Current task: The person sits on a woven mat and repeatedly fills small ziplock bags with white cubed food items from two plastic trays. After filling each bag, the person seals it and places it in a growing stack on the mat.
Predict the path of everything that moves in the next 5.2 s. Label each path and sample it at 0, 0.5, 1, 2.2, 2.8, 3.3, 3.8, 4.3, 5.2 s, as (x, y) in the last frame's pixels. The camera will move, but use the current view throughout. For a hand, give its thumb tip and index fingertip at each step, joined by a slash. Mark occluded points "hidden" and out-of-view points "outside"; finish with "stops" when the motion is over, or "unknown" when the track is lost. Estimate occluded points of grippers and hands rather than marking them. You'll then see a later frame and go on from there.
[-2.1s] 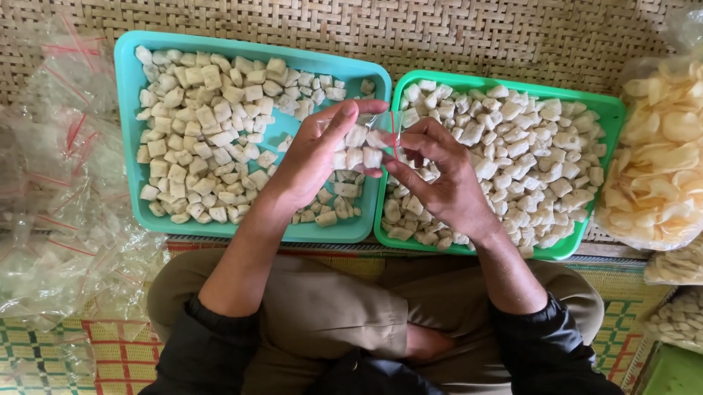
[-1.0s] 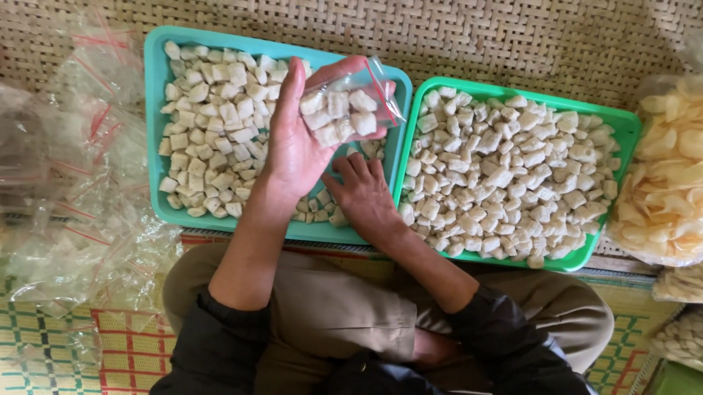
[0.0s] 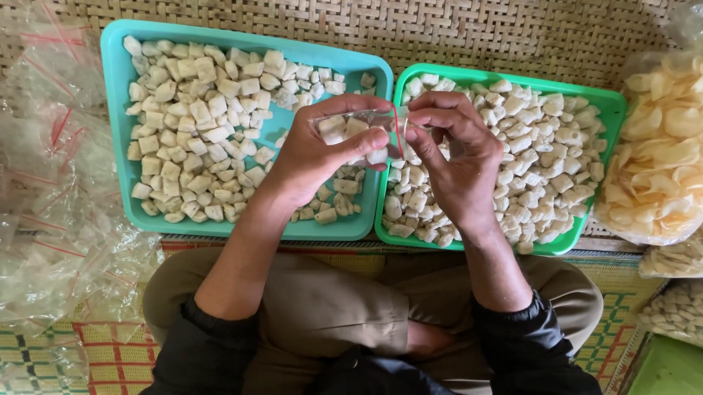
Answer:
small ziplock bag of white cubes: (360, 134) (362, 144) (369, 156) (386, 190) (405, 180) (404, 153) (396, 150) (391, 166) outside
left hand: (385, 141)/(392, 111) (396, 153)/(396, 123) (369, 120)/(375, 128) (394, 185)/(399, 167) (398, 178)/(402, 167) (382, 143)/(385, 135) (383, 135)/(385, 123) (381, 132)/(386, 134) (330, 102)/(347, 103)
right hand: (407, 133)/(411, 119) (390, 134)/(390, 119) (407, 141)/(416, 135) (398, 164)/(399, 170) (417, 163)/(418, 162) (398, 169)/(412, 137) (382, 170)/(395, 140) (405, 148)/(406, 140) outside

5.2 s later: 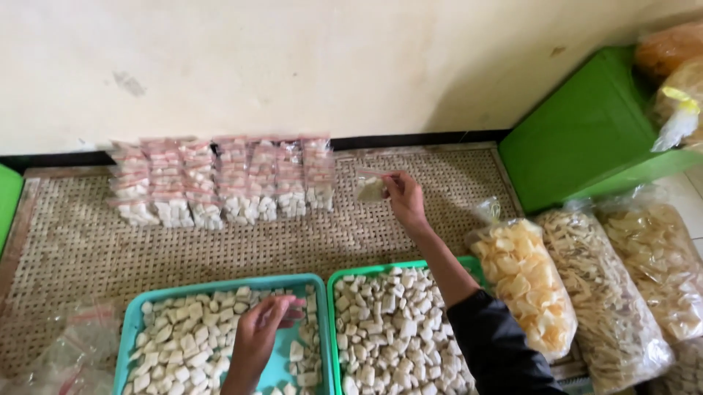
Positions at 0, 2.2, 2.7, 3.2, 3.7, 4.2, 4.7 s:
small ziplock bag of white cubes: (371, 188) (344, 149) stops
right hand: (386, 178)/(383, 179) (340, 162)/(354, 146) (345, 162)/(359, 146) (375, 260)/(382, 254) outside/(299, 387) (300, 394)/(298, 386) outside

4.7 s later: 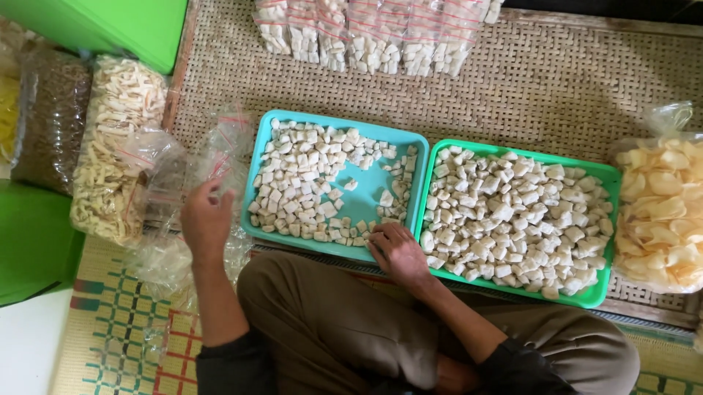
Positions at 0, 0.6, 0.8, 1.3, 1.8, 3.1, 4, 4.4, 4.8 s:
small clear ziplock bag with red strip: hidden hidden hidden (286, 159) (364, 173) (406, 188) (407, 183) (407, 184) (408, 189)
left hand: (232, 193)/(221, 185) (229, 216)/(223, 204) (220, 210)/(215, 201) (278, 168)/(275, 146) (356, 170)/(360, 164) (413, 185)/(411, 193) (413, 192)/(409, 196) (413, 184)/(411, 187) (405, 184)/(400, 183)
right hand: (368, 244)/(370, 241) (368, 244)/(371, 243) (368, 244)/(372, 244) (371, 241)/(371, 236) (377, 230)/(378, 224) (399, 198)/(402, 186) (419, 188)/(415, 189) stops

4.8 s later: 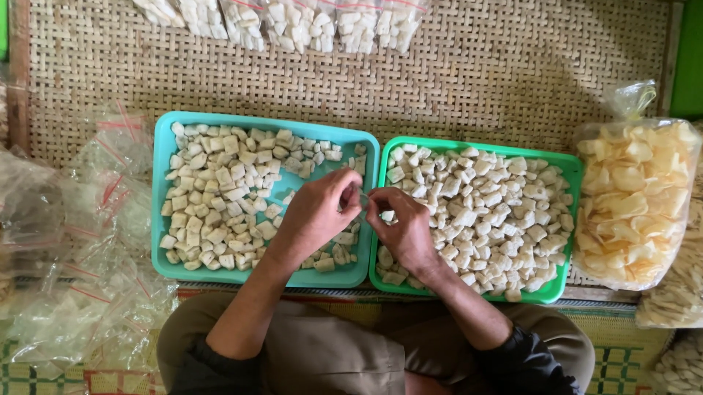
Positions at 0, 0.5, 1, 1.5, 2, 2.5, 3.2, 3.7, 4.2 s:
small clear ziplock bag with red strip: (361, 202) (355, 203) (360, 194) (368, 198) (366, 187) (370, 182) (381, 179) (368, 197) (368, 213)
left hand: (358, 197)/(351, 199) (348, 192)/(356, 189) (354, 215)/(368, 161) (349, 188)/(356, 171) (337, 173)/(354, 179) (346, 179)/(359, 182) (363, 194)/(380, 192) (360, 195)/(372, 188) (368, 202)/(378, 196)
right hand: (370, 202)/(370, 204) (362, 210)/(362, 205) (363, 209)/(360, 204) (386, 218)/(379, 203) (366, 224)/(365, 190) (384, 201)/(369, 190) (394, 203)/(376, 173) (364, 212)/(344, 201) (341, 244)/(336, 210)

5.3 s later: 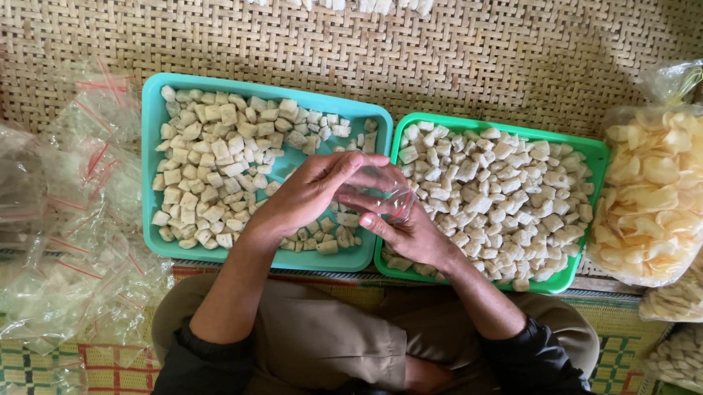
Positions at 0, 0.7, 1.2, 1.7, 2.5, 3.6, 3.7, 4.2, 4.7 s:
small clear ziplock bag with red strip: (379, 192) (380, 189) (267, 140) (158, 141) (175, 131) (329, 171) (345, 177) (367, 191) (390, 198)
left hand: (358, 153)/(390, 157) (373, 197)/(386, 147) (310, 144)/(283, 125) (194, 127)/(194, 116) (224, 118)/(188, 100) (344, 188)/(336, 152) (348, 188)/(348, 155) (353, 193)/(372, 166) (363, 195)/(380, 184)
right hand: (359, 216)/(340, 191) (366, 213)/(357, 192) (358, 205)/(354, 181) (303, 178)/(240, 146) (251, 213)/(243, 177) (369, 190)/(380, 162) (379, 190)/(395, 168) (370, 200)/(362, 191) (384, 221)/(374, 220)

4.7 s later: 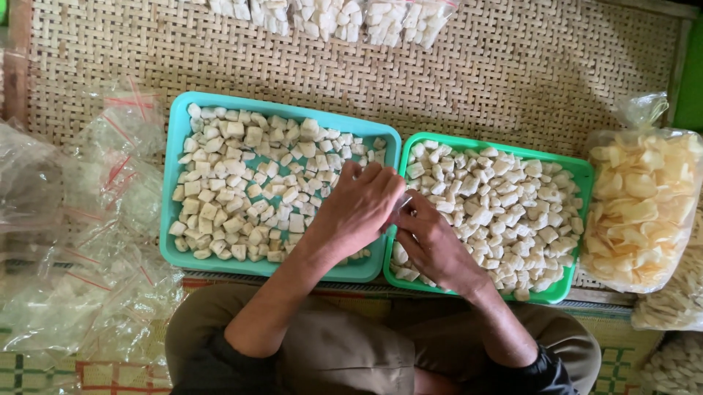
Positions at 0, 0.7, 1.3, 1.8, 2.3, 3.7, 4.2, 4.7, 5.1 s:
small clear ziplock bag with red strip: (398, 207) (310, 158) (301, 166) (374, 182) (400, 200) (408, 186) (380, 152) (315, 125) (312, 130)
white food cube: hidden hidden hidden hidden hidden (380, 198) (345, 159) (294, 143) (287, 144)
white food cube: hidden hidden hidden (418, 195) (404, 199) (400, 197) (366, 157) (309, 144) (305, 145)
left hand: (371, 206)/(388, 194) (331, 136)/(303, 140) (328, 144)/(281, 140) (378, 183)/(374, 165) (409, 207)/(399, 186) (392, 176)/(402, 184) (334, 138)/(361, 140) (278, 114)/(298, 112) (262, 108)/(304, 100)
right hand: (393, 228)/(383, 228) (401, 210)/(388, 188) (319, 191)/(319, 197) (422, 211)/(428, 191) (410, 205)/(402, 194) (404, 218)/(407, 191) (435, 215)/(439, 164) (352, 200)/(349, 189) (324, 177)/(329, 173)

